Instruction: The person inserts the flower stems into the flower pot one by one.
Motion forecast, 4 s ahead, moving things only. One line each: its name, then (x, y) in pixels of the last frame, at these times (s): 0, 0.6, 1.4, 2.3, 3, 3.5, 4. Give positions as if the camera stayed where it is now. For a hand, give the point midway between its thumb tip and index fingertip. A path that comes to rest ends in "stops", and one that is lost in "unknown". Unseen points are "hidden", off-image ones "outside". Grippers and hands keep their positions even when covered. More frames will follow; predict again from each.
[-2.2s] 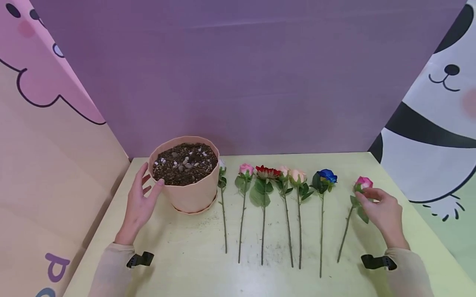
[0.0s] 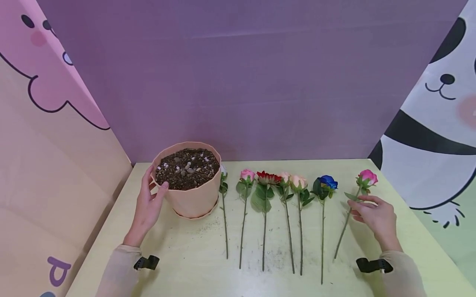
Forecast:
hot pink rose: (352, 206) (352, 187) (337, 161) (318, 139) (289, 128) (274, 117) (261, 101)
right hand: (357, 197) (355, 180) (341, 158) (321, 141) (294, 131) (278, 123) (261, 110)

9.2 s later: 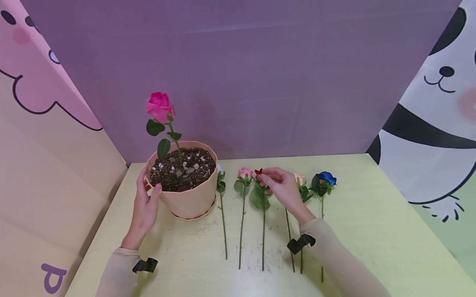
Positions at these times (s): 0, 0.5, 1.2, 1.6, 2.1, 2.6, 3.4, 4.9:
red gerbera flower: (264, 210) (264, 210) (266, 209) (265, 208) (263, 207) (263, 205) (261, 194) (266, 133)
right hand: (270, 173) (275, 192) (273, 199) (271, 201) (271, 202) (268, 204) (269, 190) (266, 145)

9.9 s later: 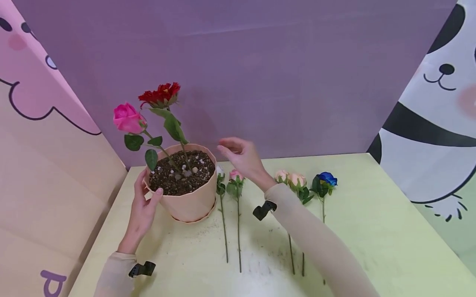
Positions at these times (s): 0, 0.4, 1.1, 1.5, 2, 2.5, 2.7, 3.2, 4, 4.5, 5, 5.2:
blue rose: (324, 212) (324, 212) (324, 212) (324, 212) (324, 212) (324, 212) (323, 214) (323, 215) (324, 199) (321, 166) (307, 141) (301, 137)
right hand: (228, 146) (248, 148) (286, 161) (308, 172) (322, 188) (327, 201) (328, 202) (327, 204) (328, 189) (325, 165) (311, 146) (305, 141)

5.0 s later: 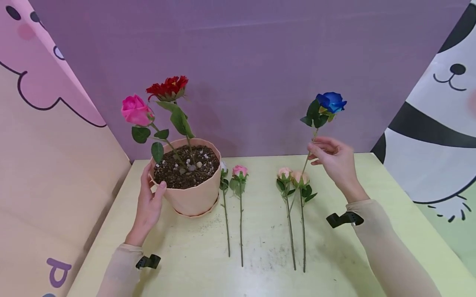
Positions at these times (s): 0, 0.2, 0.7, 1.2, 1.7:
blue rose: (314, 139) (308, 134) (295, 122) (280, 113) (270, 93)
right hand: (315, 144) (310, 139) (296, 128) (282, 118) (269, 100)

